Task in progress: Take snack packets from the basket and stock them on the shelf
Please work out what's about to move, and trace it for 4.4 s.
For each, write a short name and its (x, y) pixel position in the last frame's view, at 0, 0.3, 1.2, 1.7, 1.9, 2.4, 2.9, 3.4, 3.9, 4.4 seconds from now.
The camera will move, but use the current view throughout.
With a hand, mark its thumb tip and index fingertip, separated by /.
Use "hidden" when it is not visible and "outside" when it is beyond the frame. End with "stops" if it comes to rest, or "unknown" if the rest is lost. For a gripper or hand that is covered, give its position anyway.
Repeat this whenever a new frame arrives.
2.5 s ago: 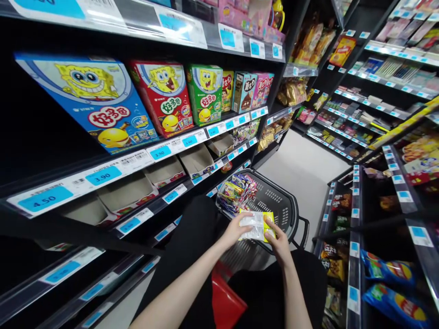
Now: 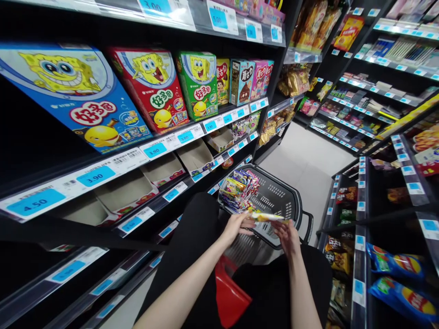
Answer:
yellow snack packet: (265, 217) (261, 226) (263, 219) (264, 222) (266, 219) (266, 223) (262, 225) (263, 228) (260, 226) (260, 222)
left hand: (249, 213)/(254, 217) (251, 220)/(249, 210) (251, 218)/(247, 212) (251, 219)/(249, 224) (251, 220)/(251, 222) (249, 221)/(253, 218) (250, 221)/(250, 216) (250, 220)/(247, 227) (247, 217)/(247, 223) (248, 215)/(246, 210)
right hand: (287, 220)/(278, 220) (277, 224)/(279, 217) (276, 224)/(282, 214) (278, 224)/(279, 222) (279, 226)/(281, 224) (281, 227)/(282, 226) (278, 224)/(278, 219) (277, 224)/(278, 231) (275, 223)/(276, 230) (274, 225)/(275, 221)

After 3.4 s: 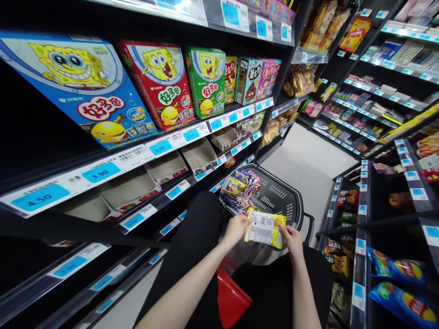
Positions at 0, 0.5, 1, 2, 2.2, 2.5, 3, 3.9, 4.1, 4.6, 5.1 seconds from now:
left hand: (252, 220)/(250, 227) (250, 217)/(249, 223) (250, 215)/(248, 210) (254, 221)/(254, 217) (254, 218)/(251, 225) (254, 219)/(250, 217) (255, 223)/(253, 225) (251, 223)/(252, 217) (254, 222)/(249, 221) (250, 221)/(247, 216) (251, 221)/(251, 222)
right hand: (280, 226)/(280, 232) (278, 224)/(278, 231) (276, 226)/(277, 223) (282, 228)/(283, 224) (283, 224)/(282, 226) (279, 223)/(278, 223) (282, 227)/(281, 229) (285, 227)/(282, 222) (281, 226)/(280, 228) (278, 226)/(277, 223) (280, 226)/(279, 227)

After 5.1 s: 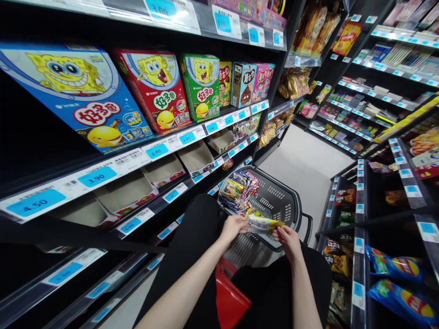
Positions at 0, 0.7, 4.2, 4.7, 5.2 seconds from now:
yellow snack packet: (263, 224) (262, 225) (232, 188) stops

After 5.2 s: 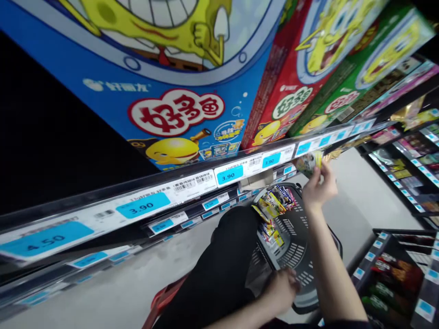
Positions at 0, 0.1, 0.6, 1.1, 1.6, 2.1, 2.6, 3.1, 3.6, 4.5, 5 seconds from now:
yellow snack packet: (309, 164) (308, 189) (332, 321) (313, 302) (313, 307) (318, 317) (333, 322) (315, 299) (309, 301) (312, 303) (317, 303)
left hand: (299, 282)/(300, 273) (286, 252)/(294, 252) (313, 327)/(313, 273) (306, 300)/(303, 278) (305, 291)/(298, 291) (307, 300)/(303, 290) (315, 328)/(317, 299) (302, 286)/(290, 296) (296, 278)/(286, 289) (303, 290)/(298, 285) (303, 286)/(300, 283)
right hand: (318, 169)/(321, 161) (322, 199)/(321, 195) outside/(360, 307) (330, 326)/(324, 300) (335, 320)/(327, 316) (343, 324)/(337, 318) outside/(355, 326) (333, 313)/(329, 320) (332, 312)/(326, 318) (332, 315)/(338, 300) (335, 318)/(333, 310)

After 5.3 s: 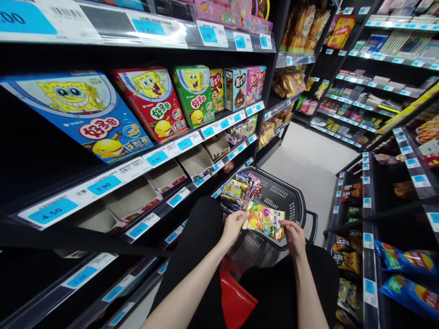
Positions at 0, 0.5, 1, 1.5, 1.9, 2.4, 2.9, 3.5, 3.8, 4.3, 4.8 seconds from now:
left hand: (249, 215)/(250, 218) (254, 219)/(250, 223) (251, 217)/(254, 220) (252, 219)/(249, 211) (253, 220)/(251, 217) (254, 225)/(256, 215) (250, 217)/(247, 225) (250, 221)/(249, 221) (246, 216)/(248, 216) (250, 218)/(249, 214) (249, 221)/(247, 226)
right hand: (284, 224)/(282, 224) (277, 225)/(279, 222) (283, 226)/(282, 223) (279, 223)/(283, 215) (279, 223)/(282, 217) (286, 229)/(285, 219) (280, 223)/(278, 223) (279, 227)/(280, 225) (282, 227)/(277, 225) (276, 223)/(283, 215) (277, 226)/(277, 228)

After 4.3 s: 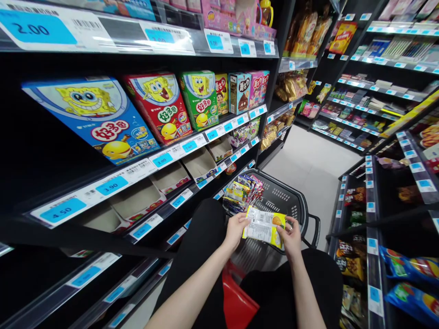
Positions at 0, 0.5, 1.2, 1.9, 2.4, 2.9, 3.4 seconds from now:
yellow snack packet: (264, 227) (267, 226) (265, 224) (264, 227) (264, 230) (270, 229) (241, 183)
left hand: (253, 220)/(252, 217) (252, 224)/(250, 229) (255, 225)/(253, 223) (254, 225)/(250, 207) (251, 226)/(251, 218) (253, 228)/(258, 231) (262, 247)/(262, 245)
right hand: (278, 226)/(286, 218) (280, 229)/(279, 231) (277, 227)/(278, 222) (279, 226)/(281, 220) (278, 227)/(280, 225) (275, 231)/(275, 227) (244, 180)/(246, 181)

